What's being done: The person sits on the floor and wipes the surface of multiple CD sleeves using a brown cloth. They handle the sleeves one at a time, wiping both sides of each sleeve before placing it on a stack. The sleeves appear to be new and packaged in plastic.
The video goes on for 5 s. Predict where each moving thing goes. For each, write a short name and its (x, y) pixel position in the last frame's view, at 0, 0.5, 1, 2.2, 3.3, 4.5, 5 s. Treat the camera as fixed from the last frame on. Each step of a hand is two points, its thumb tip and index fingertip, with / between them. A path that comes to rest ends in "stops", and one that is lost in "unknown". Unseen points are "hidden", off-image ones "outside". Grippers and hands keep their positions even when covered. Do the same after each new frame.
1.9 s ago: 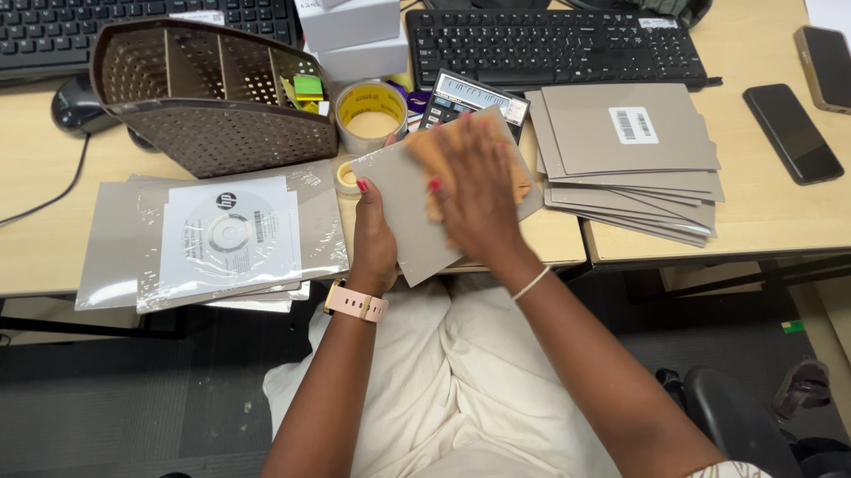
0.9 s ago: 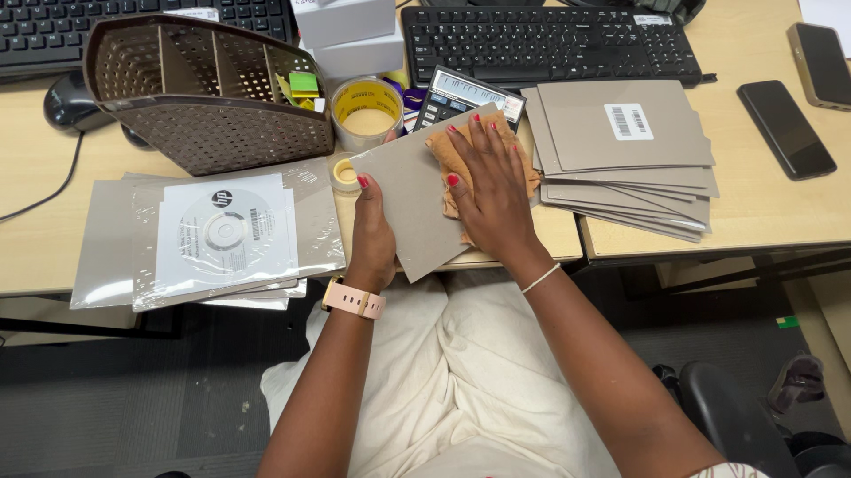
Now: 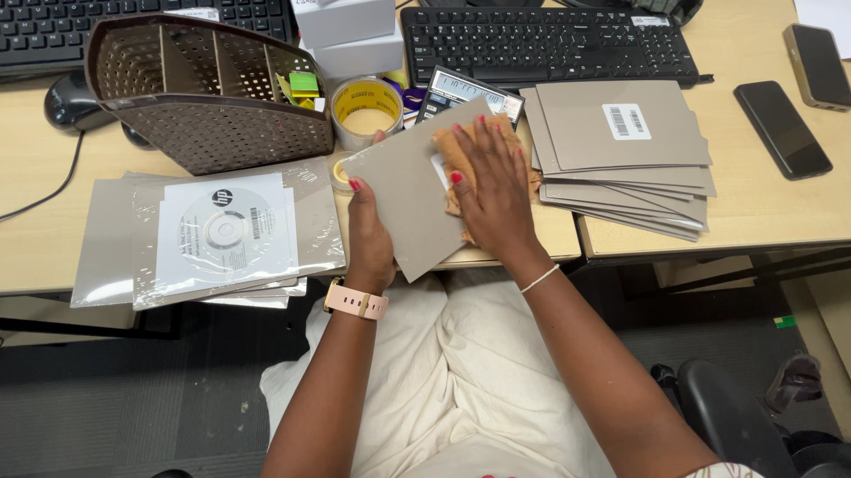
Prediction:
orange-brown cloth: (484, 169) (449, 183) (469, 145) (429, 179) (433, 184) (413, 182) (490, 170)
left hand: (355, 171)/(381, 134) (351, 171)/(379, 133) (353, 173)/(388, 136) (370, 176)/(399, 150) (322, 182)/(376, 131) (312, 182)/(378, 132) (339, 175)/(384, 134)
right hand: (454, 174)/(458, 130) (427, 216)/(413, 172) (439, 154)/(441, 106) (401, 224)/(389, 174) (408, 232)/(394, 182) (387, 233)/(369, 183) (459, 189)/(466, 142)

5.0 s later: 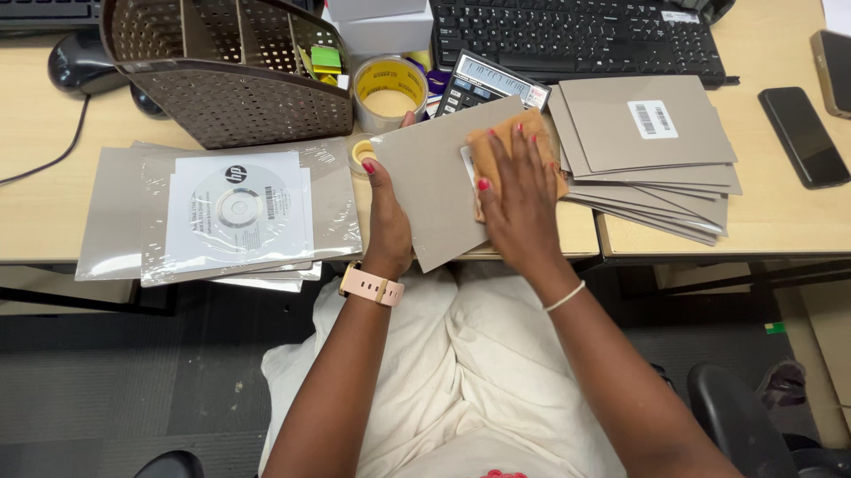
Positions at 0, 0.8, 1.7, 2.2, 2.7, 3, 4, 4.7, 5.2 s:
grey plastic-wrapped CD sleeve: (467, 179) (472, 182) (471, 182) (469, 185) (469, 179) (469, 181) (458, 175) (457, 174) (498, 177)
orange-brown cloth: (516, 162) (506, 162) (513, 161) (488, 129) (473, 177) (491, 129) (504, 158) (491, 172) (540, 169)
left hand: (366, 159)/(410, 118) (377, 160)/(415, 119) (379, 159)/(412, 120) (372, 161)/(412, 123) (377, 161)/(411, 120) (379, 159)/(413, 121) (362, 156)/(397, 116) (353, 156)/(397, 118) (373, 156)/(428, 157)
right hand: (483, 179)/(492, 131) (469, 183)/(477, 133) (475, 180)/(485, 130) (451, 160)/(456, 105) (433, 217)/(437, 160) (453, 159)/(460, 105) (472, 185)/(477, 132) (457, 247)/(450, 176) (510, 193)/(537, 162)

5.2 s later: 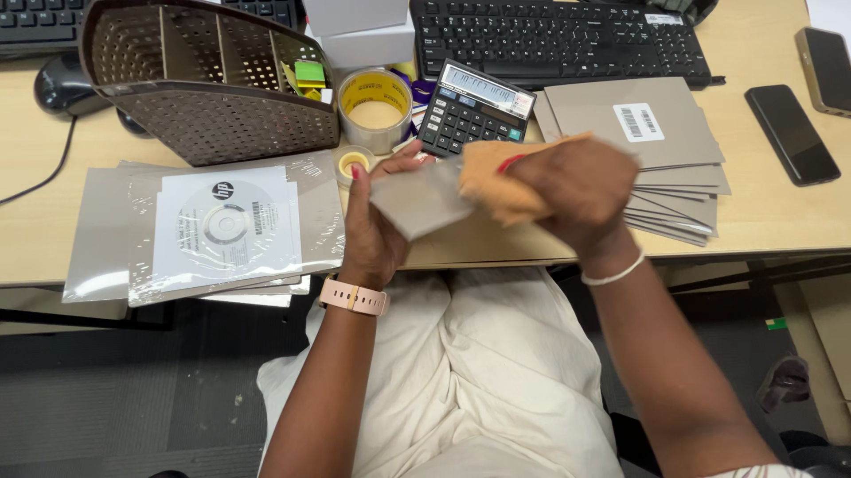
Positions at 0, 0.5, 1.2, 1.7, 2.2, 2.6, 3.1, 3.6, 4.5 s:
grey plastic-wrapped CD sleeve: (479, 186) (490, 166) (466, 183) (467, 183) (462, 190) (461, 183) stops
orange-brown cloth: (519, 178) (489, 92) (443, 182) (450, 169) (498, 149) (457, 148) (449, 166) (449, 155) (431, 164)
left hand: (354, 168)/(410, 166) (381, 176)/(426, 172) (389, 176)/(417, 161) (380, 172)/(410, 142) (378, 171)/(406, 135) (373, 169)/(398, 134) (368, 167)/(401, 134) (363, 170)/(397, 132) (350, 174)/(396, 147)
right hand: (490, 202)/(515, 171) (477, 107)/(494, 79) (410, 247)/(420, 193) (396, 220)/(411, 143) (461, 171)/(472, 120) (423, 186)/(424, 131) (411, 203)/(419, 146) (411, 195)/(416, 138) (400, 211)/(390, 155)

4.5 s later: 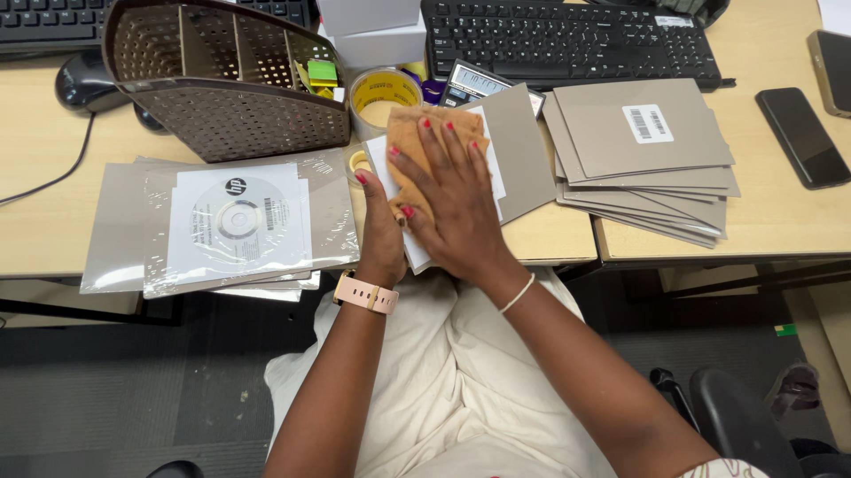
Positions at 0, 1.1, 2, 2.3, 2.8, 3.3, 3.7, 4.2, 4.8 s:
orange-brown cloth: (437, 162) (504, 136) (462, 176) (488, 129) (422, 144) (418, 153) (432, 194) (465, 161) (468, 169)
left hand: (357, 172)/(402, 146) (367, 167)/(404, 127) (362, 166)/(395, 126) (366, 170)/(401, 131) (354, 180)/(395, 145) (344, 184)/(390, 145) (336, 176)/(396, 130) (364, 168)/(401, 129) (369, 165)/(403, 127)
right hand: (406, 209)/(397, 153) (471, 156)/(483, 109) (427, 213)/(434, 158) (445, 159)/(461, 103) (404, 193)/(383, 144) (400, 206)/(378, 157) (414, 247)/(391, 198) (429, 201)/(439, 144) (435, 210)/(442, 156)

